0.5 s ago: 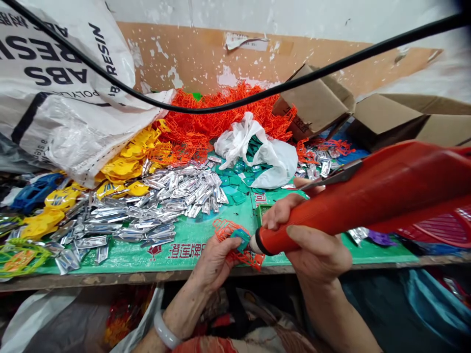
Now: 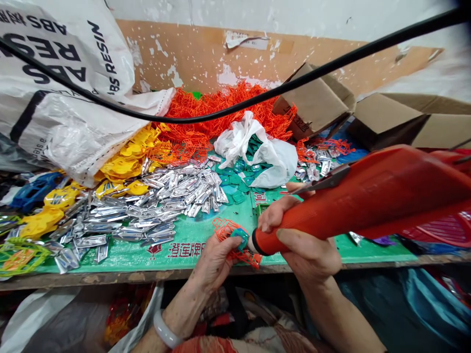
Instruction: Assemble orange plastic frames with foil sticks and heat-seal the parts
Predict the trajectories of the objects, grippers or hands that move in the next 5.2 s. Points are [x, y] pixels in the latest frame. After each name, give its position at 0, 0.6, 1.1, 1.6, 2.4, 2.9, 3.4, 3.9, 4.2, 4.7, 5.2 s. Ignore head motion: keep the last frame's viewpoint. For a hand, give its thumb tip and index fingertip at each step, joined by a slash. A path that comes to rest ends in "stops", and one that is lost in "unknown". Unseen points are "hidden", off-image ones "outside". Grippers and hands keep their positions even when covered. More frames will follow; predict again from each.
orange electric screwdriver: [364, 198] [365, 212] [364, 141] [371, 100] stops
orange plastic frame with teal insert: [238, 242] [241, 243] [246, 242] [242, 245] [234, 236] [236, 240] [244, 226] [250, 235] [249, 235] stops
silver foil stick: hidden hidden hidden hidden [320, 213] [245, 245] [251, 249] hidden hidden hidden hidden
left hand: [245, 238]/[244, 230] [246, 235]/[247, 228] [247, 241]/[244, 229] [247, 237]/[242, 222] [235, 230]/[234, 222] [227, 227]/[250, 228] [241, 258]/[261, 239] [247, 262]/[263, 244] [247, 260]/[261, 243] [247, 258]/[258, 255] [247, 258]/[258, 254]
right hand: [276, 229]/[286, 199] [260, 239]/[269, 220] [334, 162]/[337, 156] [308, 208]/[310, 203] [320, 209]/[331, 210] [246, 247]/[247, 242] [256, 252]/[253, 244] [262, 262]/[261, 256] [259, 260]/[257, 254] [259, 256]/[248, 244] [258, 257]/[250, 246]

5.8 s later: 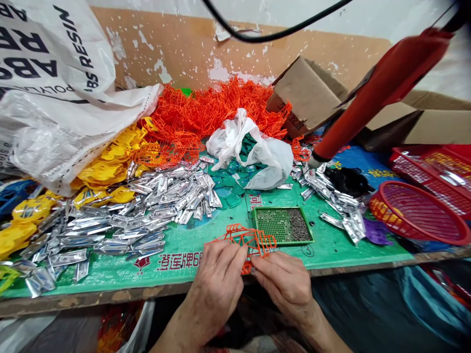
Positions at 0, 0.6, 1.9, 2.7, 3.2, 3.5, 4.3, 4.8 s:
orange electric screwdriver: [375, 95] [375, 95] [375, 95] [375, 95] [375, 95] [326, 90] [357, 133] [345, 168]
orange plastic frame with teal insert: [243, 243] [245, 239] [243, 250] [232, 265] [231, 263] [233, 264] [233, 262] [237, 262]
silver foil stick: hidden [242, 260] [243, 273] [238, 251] [235, 250] [238, 249] [240, 247] [241, 245]
left hand: [233, 268]/[249, 256] [225, 264]/[234, 265] [236, 275]/[242, 282] [242, 258]/[250, 250] [242, 258]/[247, 254] [246, 257]/[249, 249] [246, 252]/[250, 248] [250, 251]/[252, 240]
right hand: [255, 267]/[247, 264] [261, 265]/[256, 257] [253, 273]/[248, 271] [239, 252]/[233, 245] unknown

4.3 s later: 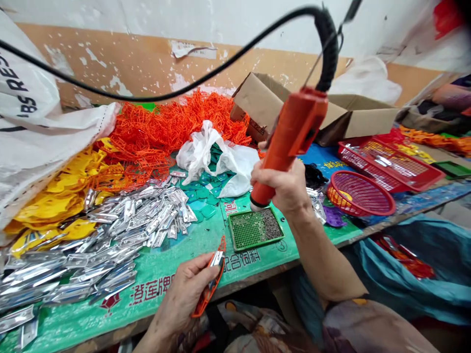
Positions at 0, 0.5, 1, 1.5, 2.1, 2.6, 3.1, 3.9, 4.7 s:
orange electric screwdriver: [287, 145] [289, 172] [286, 175] [288, 173] [313, 178] [299, 186] [301, 187] [300, 197] [293, 175]
orange plastic frame with teal insert: [210, 277] [213, 276] [214, 278] [215, 276] [216, 277] [216, 276] [216, 276] [215, 279] [213, 265]
silver foil stick: [216, 260] [217, 258] [219, 259] [218, 257] [220, 259] [220, 259] [220, 259] [220, 262] [204, 259]
left hand: [222, 264]/[228, 258] [225, 263]/[228, 250] [226, 265]/[229, 251] [226, 263]/[227, 251] [228, 265]/[234, 253] [228, 266]/[235, 252] [228, 266]/[235, 251] [229, 268]/[235, 252] [211, 254]/[208, 257]
right hand: [251, 168]/[258, 159] [256, 187]/[263, 177] [255, 188]/[260, 185] [256, 188]/[262, 187] [259, 212]/[269, 189] [245, 219]/[252, 188] [242, 223]/[250, 190] [232, 240]/[239, 204] [259, 192]/[264, 192]

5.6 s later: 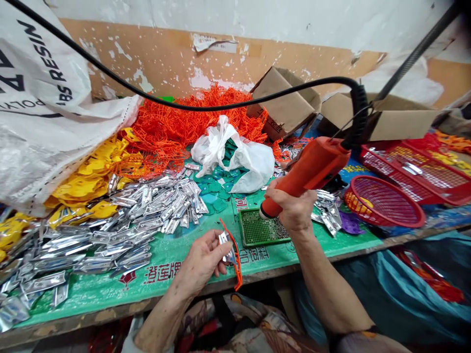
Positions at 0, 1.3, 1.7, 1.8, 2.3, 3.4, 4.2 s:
orange electric screwdriver: [305, 174] hidden hidden hidden hidden [333, 122] [332, 97]
orange plastic frame with teal insert: [232, 255] [233, 264] [232, 265] [232, 265] [227, 268] [198, 248] [182, 251]
silver foil stick: [227, 249] [231, 252] [229, 252] [229, 253] [225, 257] [191, 260] [179, 270]
left hand: [233, 241]/[230, 243] [238, 242]/[235, 251] [237, 242]/[235, 254] [237, 241]/[234, 253] [230, 240]/[228, 255] [194, 258]/[191, 246] [183, 269]/[183, 252]
right hand: [268, 188]/[275, 187] [245, 233]/[252, 198] [228, 246]/[240, 229] [229, 248]/[238, 230] [233, 255]/[246, 204] [273, 177]/[322, 153] [198, 205]/[203, 206]

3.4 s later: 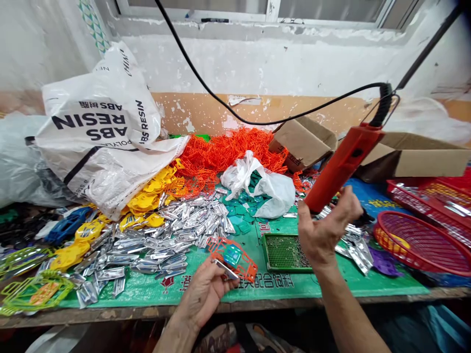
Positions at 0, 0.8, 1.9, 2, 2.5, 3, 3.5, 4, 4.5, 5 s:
orange electric screwdriver: [341, 169] [338, 154] stops
orange plastic frame with teal insert: [232, 260] [218, 261] [227, 256] [227, 252] [235, 249] [240, 247] [240, 256] [238, 258] [238, 261] [243, 260]
silver foil stick: [226, 270] [215, 277] hidden hidden hidden hidden [239, 237] [238, 239] [238, 240] [243, 239]
silver foil stick: hidden [230, 223] [235, 246] [238, 246] [240, 255] [240, 260] [243, 277] [243, 282] [239, 288] hidden
left hand: [228, 267]/[226, 257] [218, 277]/[219, 262] [234, 267]/[235, 254] [232, 264]/[228, 243] [237, 262]/[243, 249] [239, 269]/[243, 257] [239, 281]/[242, 270] [238, 284]/[241, 276] [237, 287]/[240, 282] [234, 280]/[240, 273]
right hand: [298, 203]/[339, 186] [228, 224]/[232, 225] [238, 251]/[234, 249] [239, 252]/[238, 246] [244, 257]/[240, 249] [247, 258]/[248, 255] [254, 274]/[253, 272] [256, 278]/[254, 278] [253, 280]/[253, 281] [257, 276]/[251, 276]

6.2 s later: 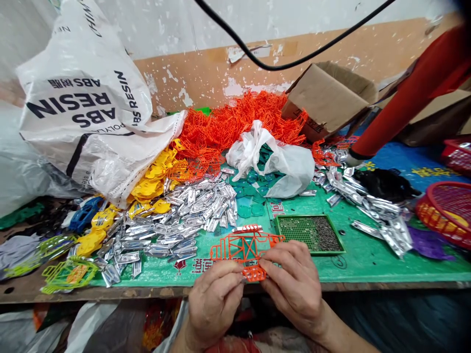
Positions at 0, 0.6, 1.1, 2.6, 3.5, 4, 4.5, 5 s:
orange electric screwdriver: [407, 95] [407, 95] [407, 95] [399, 100] [371, 173] [367, 172] [368, 174] hidden
orange plastic frame with teal insert: [247, 252] [248, 251] [253, 262] [258, 264] [264, 258] stops
silver foil stick: [252, 276] [256, 280] [258, 284] [257, 253] [263, 249] [261, 248] [263, 249] [265, 251]
left hand: [236, 277]/[245, 281] [235, 273]/[247, 261] [253, 284]/[264, 300] [262, 259]/[267, 261] [274, 255]/[274, 250] [270, 255]/[271, 249] [271, 257]/[272, 248] [272, 258]/[277, 250]
right hand: [265, 267]/[259, 267] [262, 266]/[259, 272] [253, 286]/[265, 286] [332, 120]/[335, 107] [314, 184]/[322, 179] [313, 184]/[322, 179] [313, 186]/[319, 183] [351, 189]/[361, 180]

